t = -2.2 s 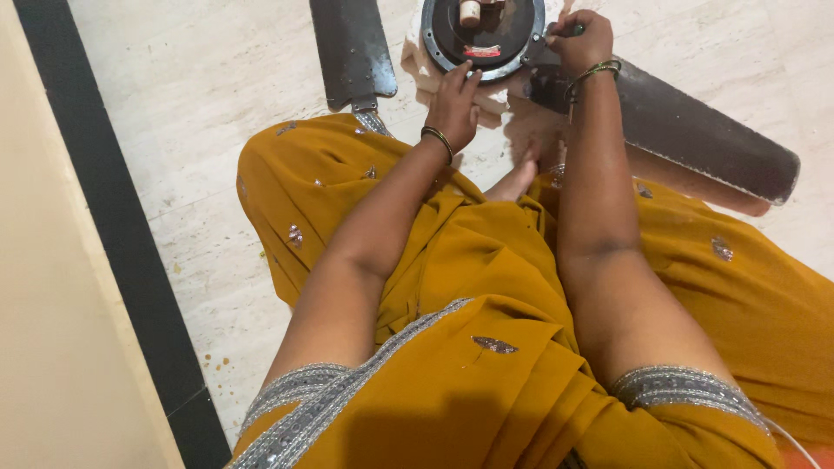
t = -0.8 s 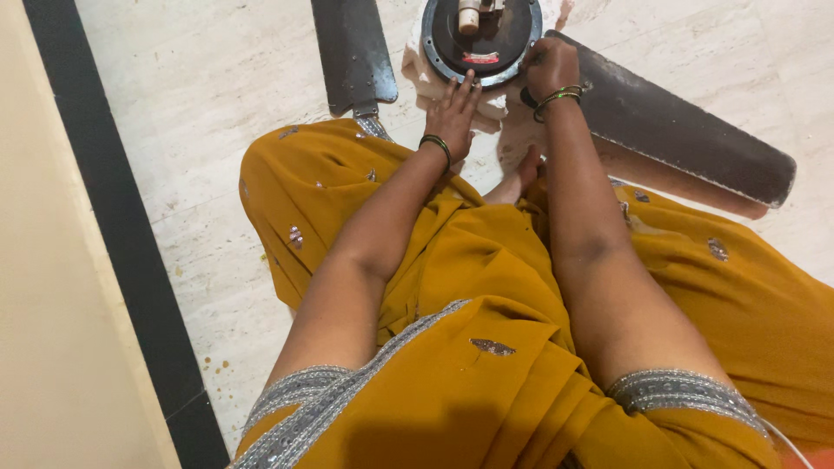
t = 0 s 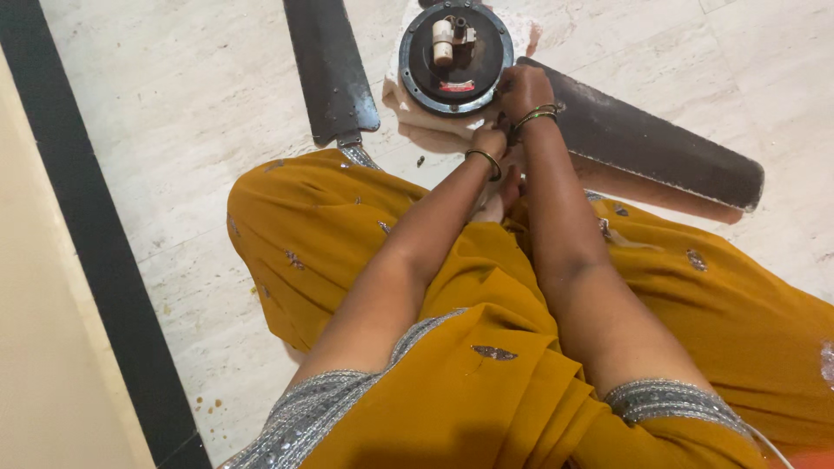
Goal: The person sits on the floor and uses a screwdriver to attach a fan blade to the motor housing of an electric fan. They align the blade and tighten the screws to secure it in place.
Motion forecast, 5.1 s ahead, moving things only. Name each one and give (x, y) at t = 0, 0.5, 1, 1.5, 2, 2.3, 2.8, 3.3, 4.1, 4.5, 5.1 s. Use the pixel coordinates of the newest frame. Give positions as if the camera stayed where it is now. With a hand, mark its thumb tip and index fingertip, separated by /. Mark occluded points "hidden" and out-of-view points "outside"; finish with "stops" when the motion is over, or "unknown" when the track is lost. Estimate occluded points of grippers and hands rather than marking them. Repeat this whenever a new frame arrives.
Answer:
green-handled screwdriver: hidden hidden hidden hidden hidden (529, 72) (543, 59) (547, 48) (523, 44) stops
dark brown fan blade: (639, 143) (627, 158) stops
left hand: (507, 123)/(513, 121) (503, 114)/(508, 127) (493, 120)/(491, 112) (484, 125)/(492, 78) (478, 132)/(494, 86) stops
right hand: (507, 90)/(500, 87) (504, 89)/(501, 86) (503, 84)/(501, 84) (504, 81)/(502, 81) (509, 85)/(502, 80) (516, 76)/(514, 69) (528, 62)/(539, 52) (555, 37)/(565, 8) (529, 41)/(531, 21) (524, 43)/(521, 23) (526, 37)/(532, 19)

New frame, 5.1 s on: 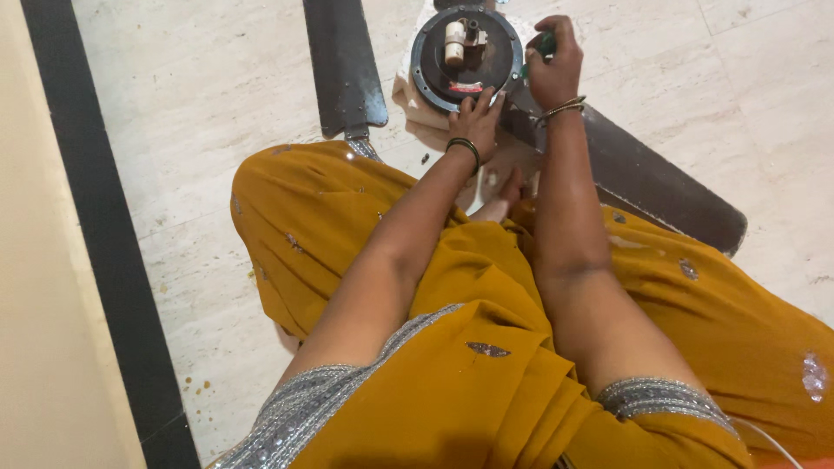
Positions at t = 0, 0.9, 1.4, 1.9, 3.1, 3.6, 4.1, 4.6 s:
green-handled screwdriver: (534, 52) (519, 86) (517, 81) (517, 84) hidden (522, 84) (526, 86) (548, 124)
left hand: (486, 137)/(501, 93) (486, 152)/(496, 118) (485, 151)/(496, 114) (493, 164)/(500, 131) (498, 171)/(503, 141) (492, 173)/(504, 138) (495, 174)/(506, 133) (494, 155)/(500, 120)
right hand: (534, 49)/(541, 31) (504, 86)/(518, 89) (501, 83)/(517, 84) (501, 83)/(514, 86) (510, 87)/(517, 84) (508, 88)/(514, 84) (511, 87)/(517, 84) (549, 72)/(549, 64)

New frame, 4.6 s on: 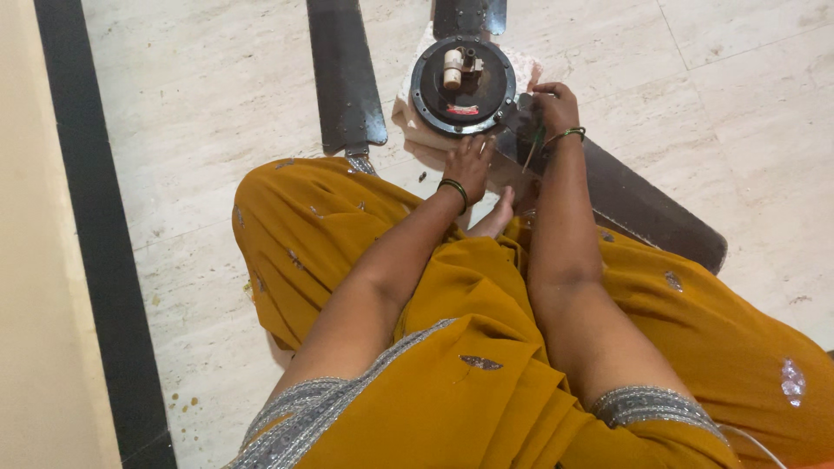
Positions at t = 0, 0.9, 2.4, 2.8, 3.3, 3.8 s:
green-handled screwdriver: (536, 143) (539, 80) (529, 76) (526, 75) (522, 82) (586, 68)
right hand: (537, 95)/(537, 87) (536, 69)/(553, 55) (514, 71)/(535, 57) (527, 74)/(530, 46) (506, 80)/(525, 67) (571, 74)/(573, 68)

